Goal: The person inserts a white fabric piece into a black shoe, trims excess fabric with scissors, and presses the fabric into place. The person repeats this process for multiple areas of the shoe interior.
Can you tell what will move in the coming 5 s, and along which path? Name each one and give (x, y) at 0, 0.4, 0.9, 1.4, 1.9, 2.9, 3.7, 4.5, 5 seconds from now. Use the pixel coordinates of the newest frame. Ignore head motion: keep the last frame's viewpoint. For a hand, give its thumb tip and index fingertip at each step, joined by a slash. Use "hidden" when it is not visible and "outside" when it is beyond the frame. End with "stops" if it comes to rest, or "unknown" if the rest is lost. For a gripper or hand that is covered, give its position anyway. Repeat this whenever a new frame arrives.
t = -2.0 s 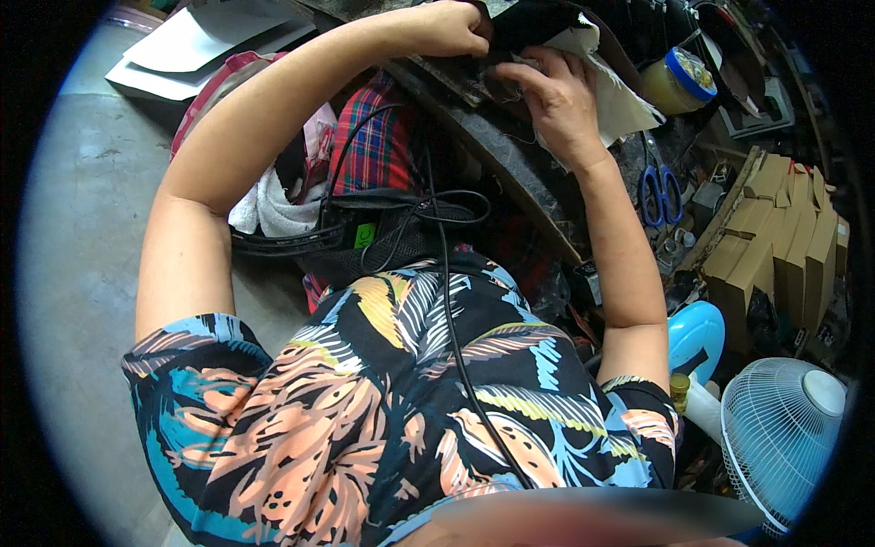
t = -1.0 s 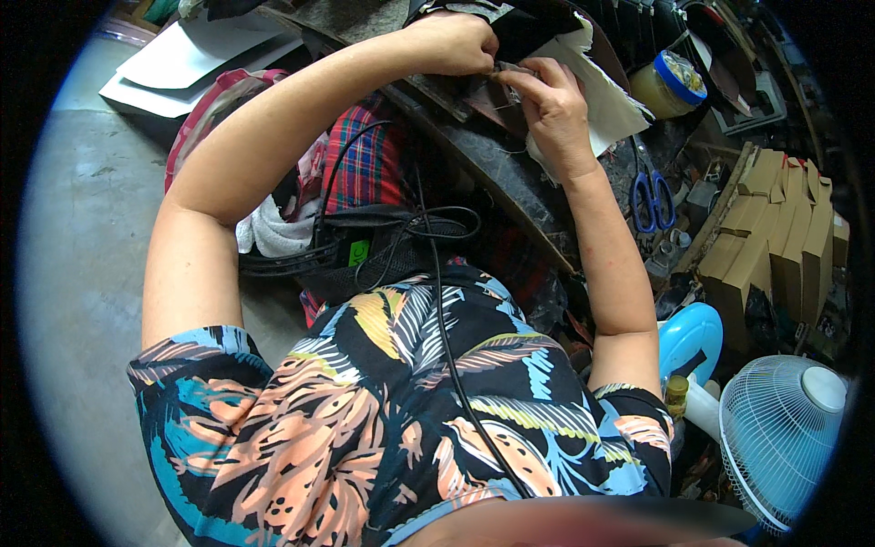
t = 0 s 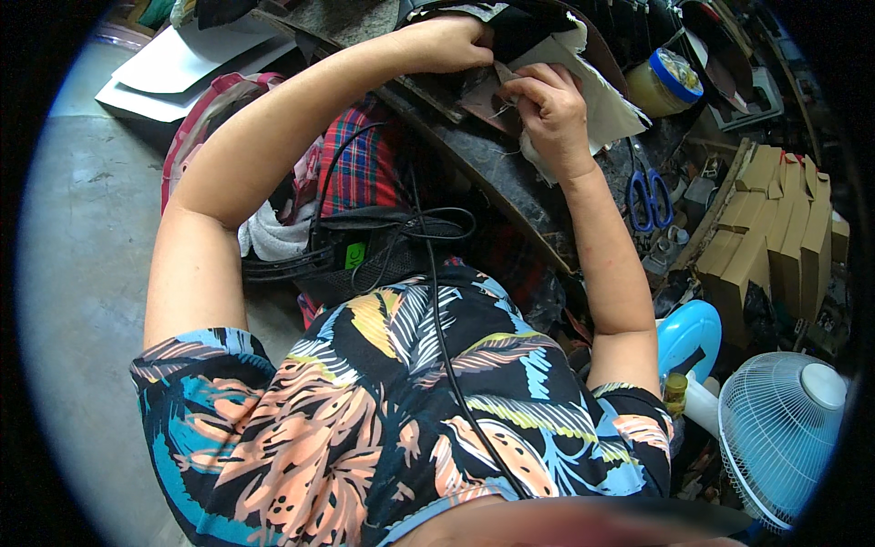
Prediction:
black shoe upper: (513, 23) (511, 23) (510, 20) (512, 20) (519, 6) (515, 15) (510, 24) (502, 8) (498, 14)
white fabric piece: (591, 96) (588, 96) (586, 93) (579, 92) (578, 87) (574, 90) (552, 93) (568, 71) (571, 80)
left hand: (491, 56)/(485, 49) (485, 62)/(485, 54) (486, 56)/(487, 52) (490, 61)/(494, 56) (495, 64)/(491, 59) (498, 68)/(486, 53) (469, 89)/(488, 55) (467, 59)/(475, 37) (454, 59)/(464, 61)
right hand: (515, 93)/(502, 80) (511, 92)/(497, 76) (514, 94)/(512, 65) (501, 104)/(503, 86) (506, 94)/(516, 70) (486, 110)/(481, 97) (532, 150)/(530, 135) (494, 95)/(499, 71) (494, 101)/(492, 80)

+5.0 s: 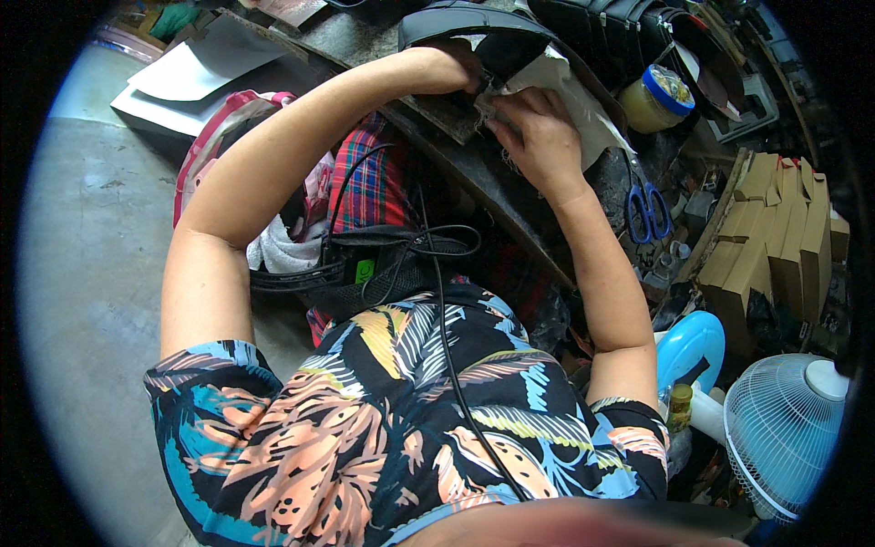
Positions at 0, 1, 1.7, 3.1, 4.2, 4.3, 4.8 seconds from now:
white fabric piece: (570, 101) (564, 99) (563, 104) (560, 104) (561, 107) (563, 109) (561, 122)
left hand: (459, 83)/(468, 85) (482, 87)/(470, 81) (493, 76)/(477, 76) (473, 103)/(483, 93) (470, 108)/(476, 100) (465, 120)/(479, 110) (452, 125)/(478, 114)
right hand: (498, 123)/(496, 103) (504, 120)/(499, 111) (492, 126)/(493, 112) (499, 103)/(500, 94) (494, 123)/(489, 107) (503, 115)/(500, 104) (505, 92)/(494, 76)

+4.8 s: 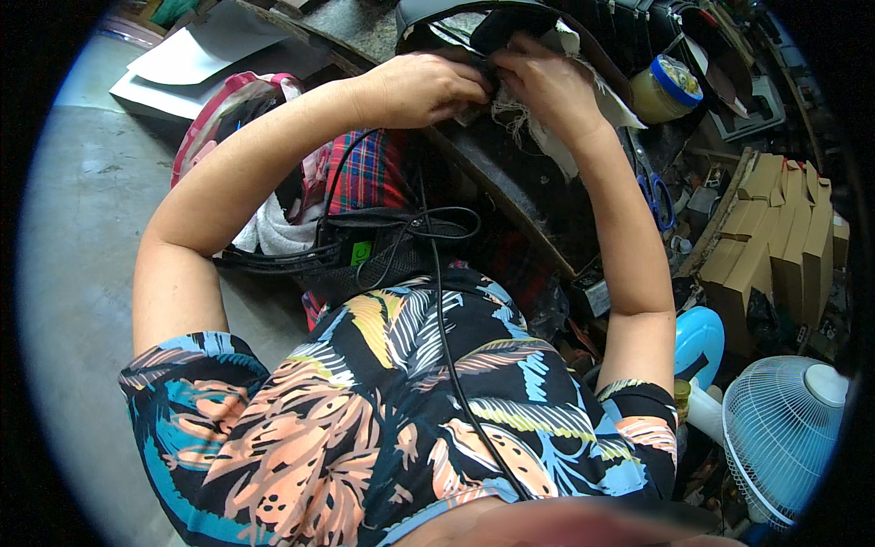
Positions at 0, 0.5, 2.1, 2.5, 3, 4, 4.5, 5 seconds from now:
white fabric piece: (566, 107) (570, 104) (560, 96) (567, 99) (570, 100) (558, 86) (554, 81) (558, 76)
blue-handled scissors: (654, 191) (654, 191) (654, 191) (644, 183) (672, 219) (598, 134) (586, 98) (582, 87)
left hand: (453, 106)/(480, 96) (492, 92)/(483, 68) (491, 78)/(488, 70) (489, 84)/(486, 64) (508, 85)/(485, 64) (473, 82)/(482, 66) (480, 77)/(490, 64) (478, 81)/(479, 71)
right hand: (508, 74)/(498, 58) (522, 78)/(514, 63) (574, 124)/(577, 107) (647, 200)/(669, 181) (670, 239)/(680, 226) (590, 151)/(619, 120) (620, 110)/(621, 87) (617, 101)/(612, 75)

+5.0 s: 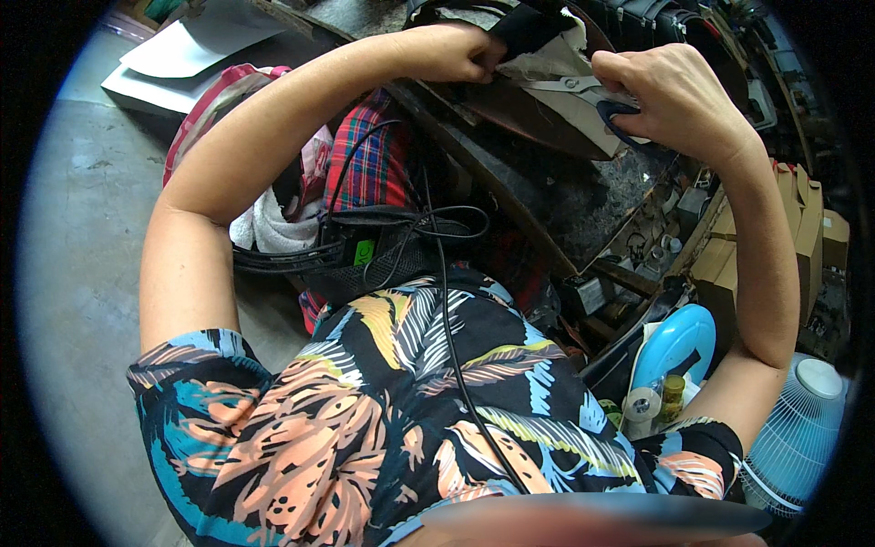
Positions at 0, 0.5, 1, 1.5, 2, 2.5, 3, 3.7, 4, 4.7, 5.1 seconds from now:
black shoe upper: (511, 31) (510, 30) (505, 31) (503, 32) (494, 26) (493, 11) (496, 16) (497, 19) (497, 20) (501, 24) (507, 21)
white fabric piece: (563, 79) (561, 74) (545, 71) (550, 81) (559, 104) (556, 51) (575, 71) (572, 75) (555, 90) (549, 77) (554, 74)
blue-handled scissors: (599, 96) (590, 89) (570, 91) (594, 119) (654, 186) stops
left hand: (484, 81)/(485, 72) (484, 81)/(487, 72) (485, 77)/(490, 72) (484, 73)/(484, 60) (476, 71)/(478, 52) (480, 65)/(473, 55) (486, 63)/(476, 61) (490, 65)/(478, 52) (489, 77)/(477, 56) (479, 79)/(489, 58) (498, 70)/(473, 53)
right hand: (623, 107)/(620, 82) (620, 104)/(609, 73) (604, 91)/(583, 75) (620, 127)/(613, 100) (647, 200)/(665, 190) (520, 80)/(541, 45) (507, 92)/(501, 80) (497, 102)/(492, 89) (538, 80)/(533, 73) (526, 112)/(533, 109) (526, 110)/(528, 99)

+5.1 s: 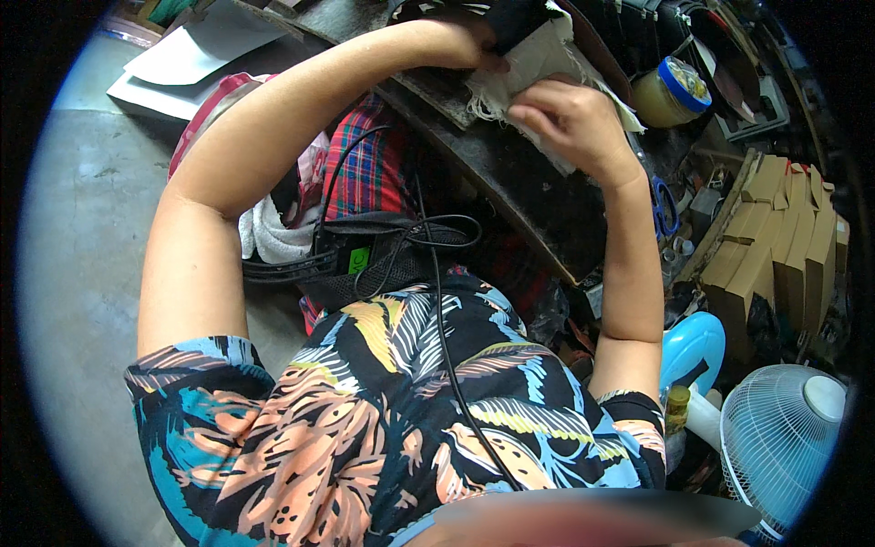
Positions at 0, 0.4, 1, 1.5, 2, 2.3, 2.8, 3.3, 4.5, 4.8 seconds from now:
white fabric piece: (551, 72) (552, 80) (575, 82) stops
left hand: (494, 70)/(470, 54) (488, 93)/(484, 52) (468, 94)/(487, 61) (458, 68)/(455, 63) (461, 69)/(455, 61) (459, 73)/(460, 62) (464, 94)/(459, 69) (450, 102)/(484, 87) (473, 59)/(477, 54) (455, 87)/(476, 73)
right hand: (520, 112)/(523, 100) (518, 62)/(534, 48) (511, 86)/(491, 73) (495, 85)/(495, 72) (493, 90)/(489, 79) (488, 98)/(486, 82) (490, 103)/(487, 84) (506, 86)/(505, 75) (492, 89)/(492, 77) (509, 81)/(501, 67)

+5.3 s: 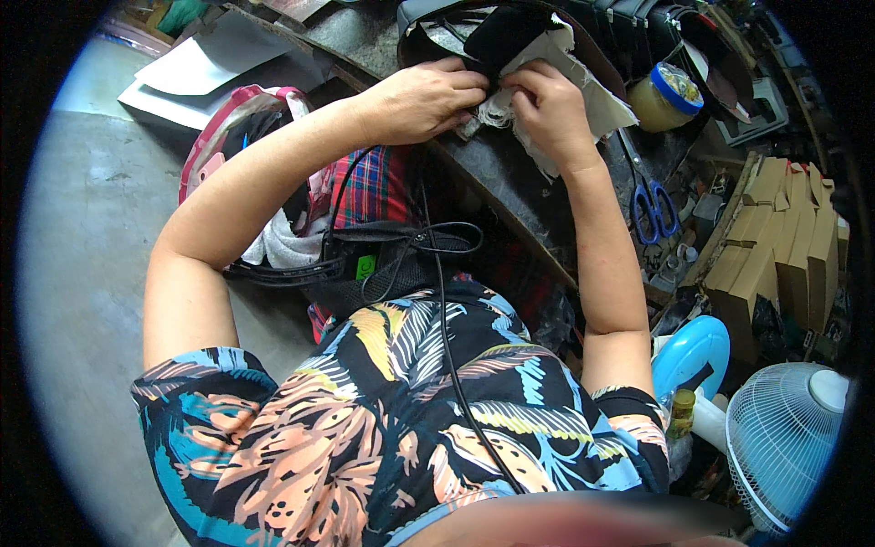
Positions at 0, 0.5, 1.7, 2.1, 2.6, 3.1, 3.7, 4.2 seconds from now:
black shoe upper: (498, 37) (502, 30) (504, 31) (500, 31) (492, 26) (493, 27) (487, 19) (487, 19)
white fabric piece: (574, 89) (566, 87) (561, 87) (570, 91) (566, 89) (554, 104) (565, 85) (565, 85)
left hand: (461, 118)/(484, 96) (487, 83)/(498, 69) (483, 90)/(503, 74) (482, 96)/(501, 79) (484, 96)/(501, 70) (484, 114)/(501, 68) (678, 97)/(667, 68) (678, 80)/(663, 54)
right hand: (518, 87)/(508, 76) (514, 145)/(519, 109) (518, 132)/(515, 119) (501, 119)/(501, 108) (503, 125)/(504, 111) (624, 124)/(630, 110) (645, 112)/(691, 94) (659, 110)/(688, 94)

